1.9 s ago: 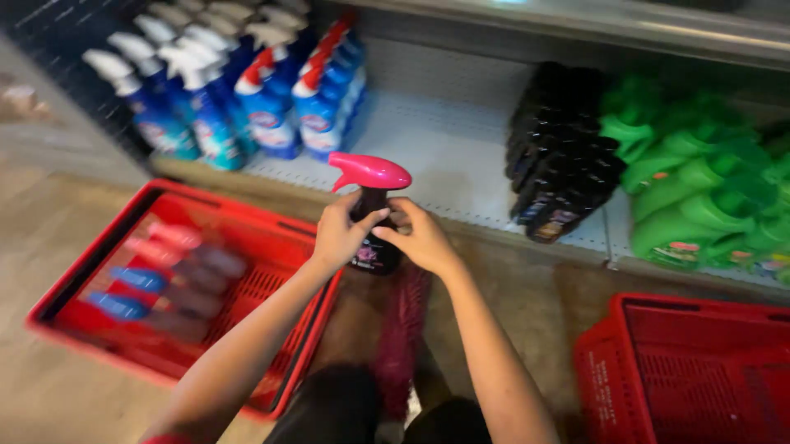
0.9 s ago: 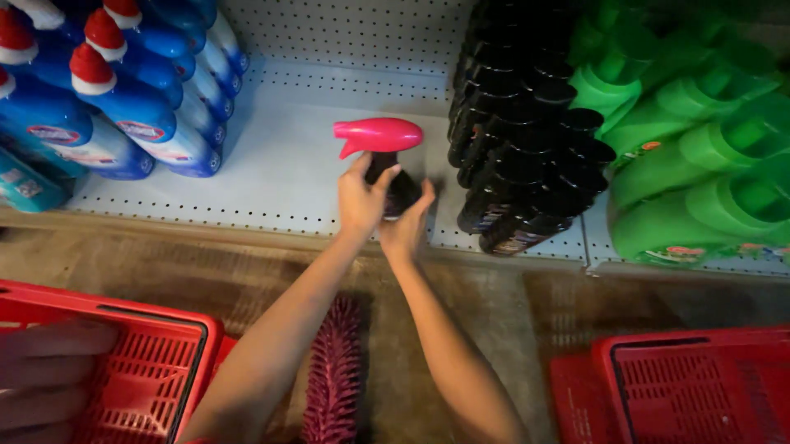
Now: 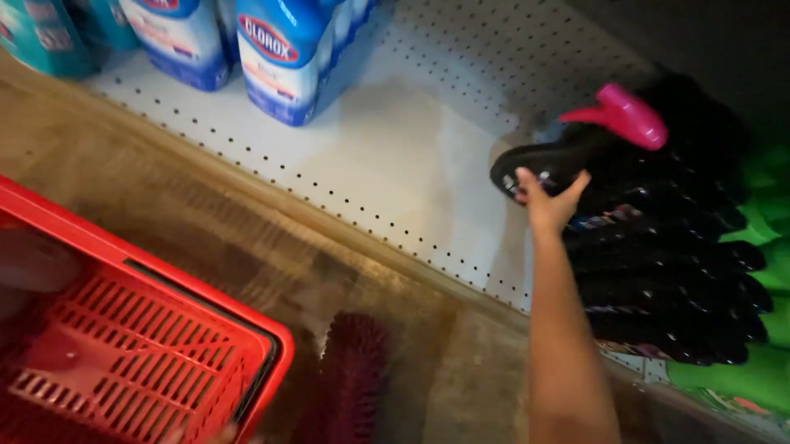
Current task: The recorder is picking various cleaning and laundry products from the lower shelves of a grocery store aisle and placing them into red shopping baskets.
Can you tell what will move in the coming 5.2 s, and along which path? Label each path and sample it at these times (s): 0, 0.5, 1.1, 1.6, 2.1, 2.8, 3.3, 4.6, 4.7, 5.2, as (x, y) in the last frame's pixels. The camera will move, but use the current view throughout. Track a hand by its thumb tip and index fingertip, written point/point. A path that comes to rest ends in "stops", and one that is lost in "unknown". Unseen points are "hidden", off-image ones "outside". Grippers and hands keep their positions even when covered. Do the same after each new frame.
black spray bottle with pink trigger: (568, 154) (579, 125) (598, 109) stops
pair of Febreze bottles with blue triggers: outside outside outside outside outside outside outside (570, 157) (564, 154) (575, 158)
left hand: (286, 425)/(315, 372) (513, 183)/(548, 132) (533, 171)/(543, 129) (299, 302)/(322, 209) outside outside unknown
right hand: (523, 172)/(576, 161) (533, 149)/(595, 134) (538, 144)/(575, 142) (362, 223)/(380, 166) outside outside unknown

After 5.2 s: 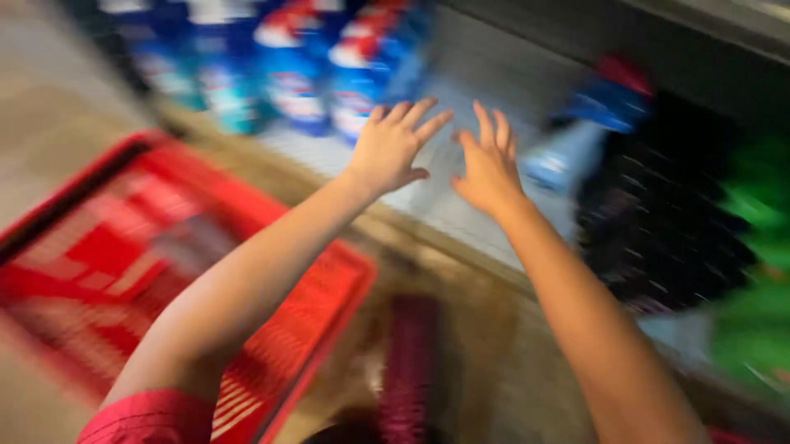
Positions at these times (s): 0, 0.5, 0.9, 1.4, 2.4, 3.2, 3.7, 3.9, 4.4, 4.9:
pair of Febreze bottles with pink triggers: (179, 241) (179, 241) (187, 242) (202, 243) (556, 193) (587, 209) stops
red shopping basket: (167, 302) (167, 302) (167, 302) (167, 302) (167, 302) (167, 302) (142, 328) (94, 352) outside outside
left hand: (422, 181)/(451, 115) (161, 218)/(171, 187) (177, 222)/(182, 207) (183, 211)/(199, 169) (544, 180)/(559, 149) (556, 198)/(570, 145) (365, 296)/(344, 271) (341, 285)/(343, 271) (133, 227)/(116, 202) (137, 186)/(128, 181)
right hand: (452, 181)/(455, 138) (230, 224)/(211, 187) (179, 251)/(188, 219) (217, 231)/(236, 192) (565, 197)/(584, 169) (597, 203)/(629, 169) (372, 293)/(385, 276) (317, 295)/(327, 274) (175, 254)/(183, 209) (191, 249)/(161, 198)

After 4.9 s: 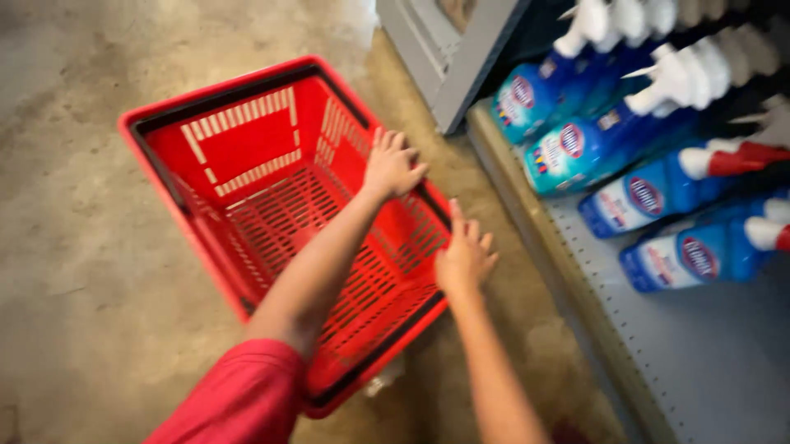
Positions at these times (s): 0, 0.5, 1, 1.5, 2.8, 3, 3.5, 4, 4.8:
red shopping basket: (294, 232) (280, 229) (284, 217) (263, 194) (384, 193) (340, 196) (453, 214) (434, 233) (431, 226)
pair of blue Clorox bottles with red caps: (704, 253) (704, 253) (704, 253) (704, 253) (685, 248) (679, 249) (673, 254) (669, 258) (700, 275)
left hand: (427, 167)/(417, 155) (393, 171)/(386, 163) (437, 203)/(434, 188) (426, 187)/(424, 178) (443, 230)/(460, 195) (434, 231)/(405, 223) (649, 312)/(603, 301) (634, 318)/(607, 307) (622, 329)/(633, 192)
right hand: (441, 252)/(455, 201) (405, 257)/(423, 203) (445, 237)/(447, 206) (417, 207)/(430, 194) (681, 230)/(722, 213) (686, 226)/(719, 212) (688, 227)/(719, 213) (679, 230)/(718, 207) (687, 308)/(752, 251)

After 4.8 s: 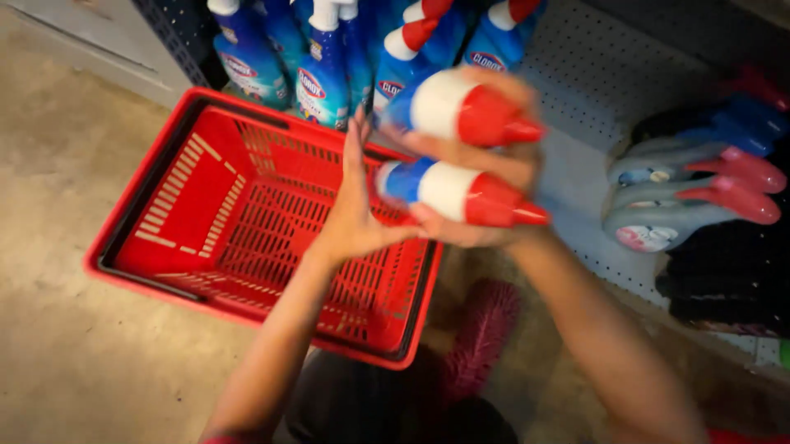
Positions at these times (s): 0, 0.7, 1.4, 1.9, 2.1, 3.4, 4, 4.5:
pair of blue Clorox bottles with red caps: (438, 154) (369, 230) (372, 270) stops
blue Clorox bottle with red cap: (496, 47) (496, 47) (496, 47) (488, 63) (489, 77) (387, 218) (378, 197) (378, 197)
blue Clorox bottle with red cap: (520, 3) (520, 3) (520, 3) (520, 3) (520, 3) (520, 3) (516, 37) (505, 74)
left hand: (426, 232)/(348, 117) (373, 266)/(350, 198) (473, 118)/(479, 78) (478, 81)/(502, 14) (480, 94)/(505, 35) (421, 236)/(420, 209) (505, 18)/outside (489, 76)/(514, 52)
right hand: (415, 212)/(418, 137) (365, 264)/(352, 230) (500, 79)/(508, 65) (486, 78)/(513, 36) (483, 97)/(510, 59) (436, 198)/(448, 181) (510, 49)/(547, 4) (491, 83)/(510, 58)

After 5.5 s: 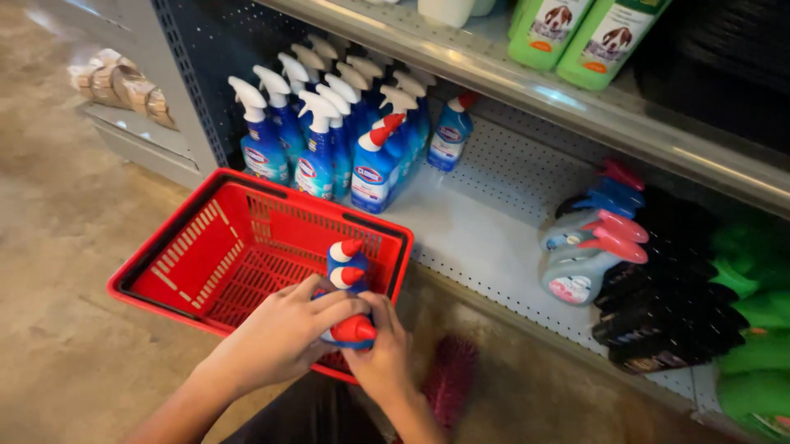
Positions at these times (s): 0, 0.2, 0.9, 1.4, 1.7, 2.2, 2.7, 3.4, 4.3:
blue Clorox bottle with red cap: (348, 259) (348, 259) (348, 259) (348, 259) (348, 259) (348, 259) (362, 272) (370, 285) (370, 285)
blue Clorox bottle with red cap: (346, 331) (342, 340) (333, 345) stops
left hand: (332, 351)/(356, 308) (326, 364)/(355, 323) (327, 364)/(349, 327) (328, 354)/(342, 327) (314, 256)/(315, 249) (345, 260)/(357, 258) (353, 259)/(357, 248) (426, 208)/(427, 201) (452, 160)/(452, 138)
right hand: (342, 330)/(358, 298) (339, 347)/(356, 308) (342, 362)/(336, 328) (346, 343)/(348, 320) (370, 288)/(380, 275) (343, 290)/(363, 277) (364, 286)/(368, 274) (455, 227)/(455, 217) (467, 156)/(488, 137)

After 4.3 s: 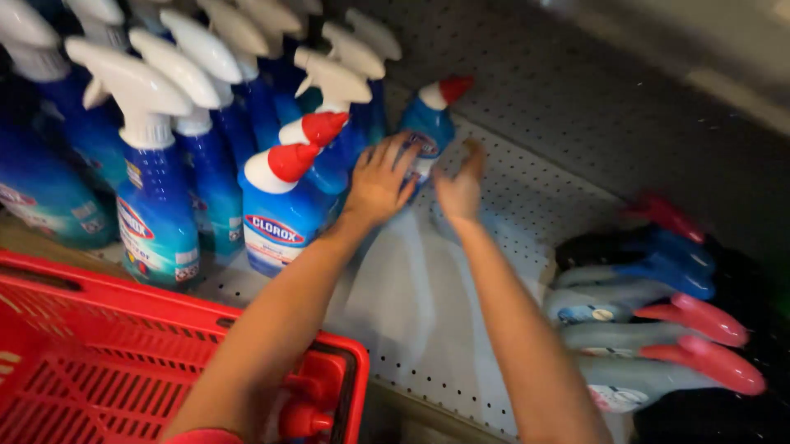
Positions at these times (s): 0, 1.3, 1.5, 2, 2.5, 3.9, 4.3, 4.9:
blue Clorox bottle with red cap: (422, 138) (447, 272) (529, 424) hidden (194, 406) (127, 399) stops
pair of blue Clorox bottles with red caps: (284, 212) (284, 212) (284, 212) (284, 212) (284, 212) (307, 206) hidden outside
left hand: (415, 175)/(415, 140) (401, 267)/(457, 292) (439, 390)/outside unknown
right hand: (434, 167)/(467, 138) (429, 264)/(452, 240) (457, 367)/(519, 307) outside (223, 397)/(246, 332) (284, 235)/(346, 170) outside/(327, 391) outside

